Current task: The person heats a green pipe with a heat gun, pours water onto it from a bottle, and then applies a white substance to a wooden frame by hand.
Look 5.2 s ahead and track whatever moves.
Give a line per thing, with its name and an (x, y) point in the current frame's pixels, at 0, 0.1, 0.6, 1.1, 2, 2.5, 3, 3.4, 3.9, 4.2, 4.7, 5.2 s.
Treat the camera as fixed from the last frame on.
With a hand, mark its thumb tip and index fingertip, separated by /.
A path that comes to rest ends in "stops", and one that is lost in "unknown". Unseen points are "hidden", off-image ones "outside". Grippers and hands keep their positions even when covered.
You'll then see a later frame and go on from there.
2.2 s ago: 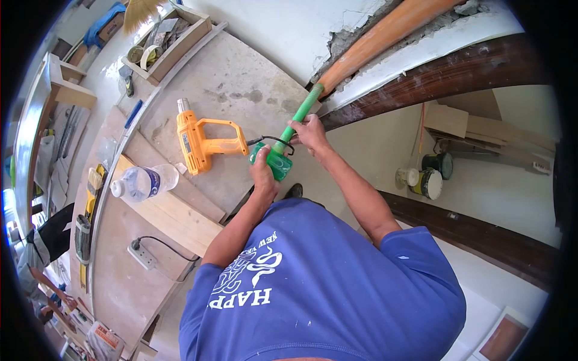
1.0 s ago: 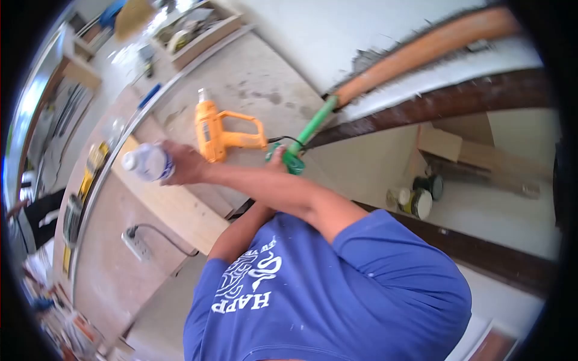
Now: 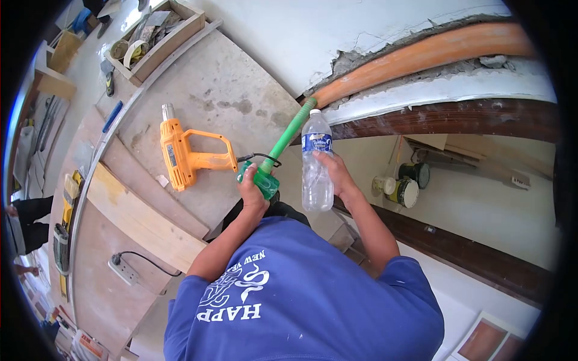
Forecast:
green mallet: (270, 161) (270, 161) (268, 163) (268, 166) (268, 164) (270, 162) (278, 165) (279, 166) (279, 158) (291, 162) (283, 167) (280, 160)
clear plastic water bottle with blue label: (317, 161) (316, 157) (315, 160) (325, 171) (323, 165) (322, 159) (319, 159) (326, 171) (331, 162) (328, 157) (328, 163) (332, 160)
left hand: (252, 164)/(255, 166) (253, 164)/(256, 167) (251, 167)/(254, 169) (251, 170)/(253, 171) (251, 168)/(253, 169) (253, 165)/(254, 166) (265, 171)/(267, 173) (263, 168)/(265, 169) (262, 161)/(262, 163) (279, 169)/(279, 171) (267, 172)/(269, 173) (263, 166)/(264, 167)
right hand: (315, 155)/(310, 155) (315, 148)/(308, 152) (313, 157)/(308, 155) (324, 169)/(321, 162) (323, 159)/(316, 160) (321, 152)/(314, 155) (318, 151)/(312, 155) (326, 166)/(319, 165) (331, 156)/(323, 159) (328, 148)/(319, 154) (328, 156)/(319, 160) (333, 152)/(324, 156)

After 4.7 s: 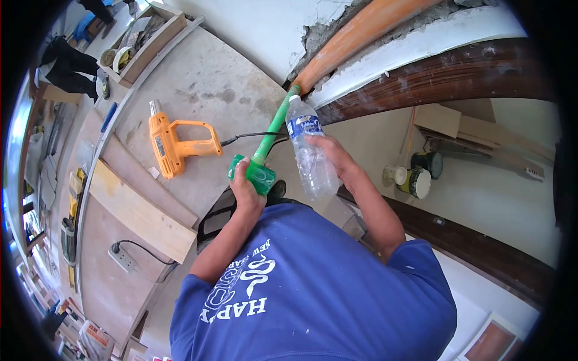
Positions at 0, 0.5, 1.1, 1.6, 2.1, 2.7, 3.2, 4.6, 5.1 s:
green mallet: (262, 153) (259, 146) (250, 149) (254, 148) (251, 147) (259, 146) (258, 147) (232, 188) (207, 221)
clear plastic water bottle with blue label: (310, 146) (314, 142) (309, 151) (313, 144) (306, 146) (305, 143) (314, 155) (299, 167) (98, 195)
left hand: (244, 158)/(248, 160) (240, 152)/(243, 154) (232, 152)/(235, 153) (237, 151)/(240, 154) (232, 151)/(236, 153) (244, 153)/(247, 154) (240, 149)/(242, 150) (210, 195)/(217, 194) (186, 230)/(198, 225)
right hand: (308, 138)/(301, 143) (312, 134)/(305, 139) (306, 143)/(300, 147) (311, 137)/(306, 140) (303, 140)/(298, 144) (303, 135)/(298, 139) (311, 149)/(306, 150) (281, 187)/(300, 151) (115, 206)/(109, 170)

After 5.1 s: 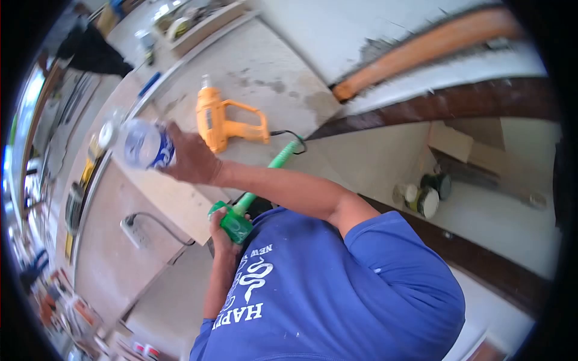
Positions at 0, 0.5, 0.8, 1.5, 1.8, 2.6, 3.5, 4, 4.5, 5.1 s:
green mallet: (246, 201) (229, 225) (231, 227) (246, 232) (257, 241) (264, 244) (279, 212) (259, 187) (286, 151) (294, 152)
clear plastic water bottle with blue label: (144, 145) (119, 170) (124, 180) (135, 184) stops
orange heat gun: (215, 121) (215, 121) (215, 121) (214, 119) (212, 120) (315, 164) (337, 175) (335, 151) (335, 129) (346, 119)
left hand: (222, 207)/(234, 204) (208, 234)/(219, 227) (207, 238)/(216, 231) (223, 254)/(232, 246) (238, 269)/(247, 258) (249, 272)/(254, 263) (258, 236)/(267, 227) (232, 206)/(242, 201) (269, 151)/(271, 150) (284, 146)/(291, 144)
right hand: (156, 165)/(162, 124) (129, 185)/(126, 156) (137, 197)/(132, 162) (247, 142)/(247, 124) (241, 138)/(234, 122) (358, 210)/(353, 179) (361, 211)/(367, 188) (348, 187)/(358, 168) (346, 169)/(362, 152) (358, 166)/(374, 152)

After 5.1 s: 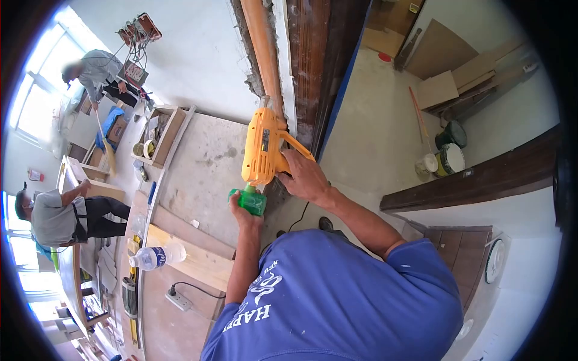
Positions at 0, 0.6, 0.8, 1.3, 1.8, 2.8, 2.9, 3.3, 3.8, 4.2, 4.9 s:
green mallet: (249, 192) (254, 193) (254, 195) (258, 192) (257, 195) (254, 197) (255, 197) (260, 197) (253, 195) (228, 209) (214, 215)
orange heat gun: (264, 147) (274, 152) (277, 155) (276, 143) (278, 155) (270, 151) (270, 152) (265, 153) (264, 152) (259, 147) (262, 156)
left hand: (237, 192)/(246, 188) (241, 197)/(249, 194) (240, 201)/(249, 198) (244, 200)/(254, 197) (244, 199)/(253, 197) (245, 189)/(251, 185) (246, 189)/(253, 185) (248, 190)/(254, 184) (244, 190)/(249, 189) (216, 224)/(220, 223) (207, 231)/(195, 241)
right hand: (279, 174)/(284, 155) (289, 175)/(292, 157) (292, 177)/(295, 161) (293, 169)/(297, 151) (293, 177)/(296, 159) (285, 176)/(288, 158) (285, 176)/(288, 160) (281, 177)/(284, 161) (280, 174)/(282, 157) (275, 171)/(274, 150) (279, 177)/(277, 157)

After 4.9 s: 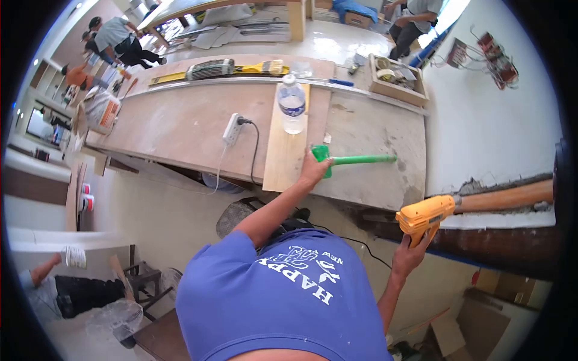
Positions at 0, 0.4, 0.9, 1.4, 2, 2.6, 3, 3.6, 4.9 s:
orange heat gun: (425, 216) (413, 220) (423, 218) (417, 218) (420, 217) (423, 214) (431, 212) (426, 213) (440, 206)
left hand: (332, 159)/(313, 144) (340, 168)/(325, 142) (335, 183)/(335, 152) stops
right hand: (409, 234)/(425, 229) (397, 237)/(417, 231) (405, 237)/(427, 230) (401, 236)/(419, 231) (403, 237)/(420, 232) (404, 234)/(421, 231) (409, 231)/(428, 230) (405, 231)/(422, 229) (416, 225)/(435, 224)

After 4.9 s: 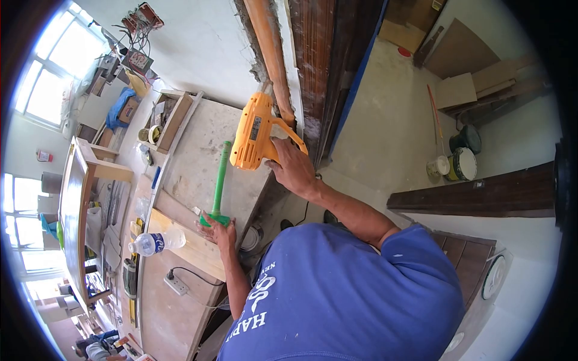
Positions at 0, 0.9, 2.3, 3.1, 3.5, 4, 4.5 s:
orange heat gun: (255, 132) (261, 137) (253, 130) (293, 138) (304, 135) (295, 142) (301, 136)
right hand: (269, 164)/(273, 140) (273, 166)/(278, 145) (267, 162)/(271, 141) (287, 167)/(296, 147) (298, 160)/(297, 154) (290, 164)/(293, 158) (294, 157)/(297, 149)

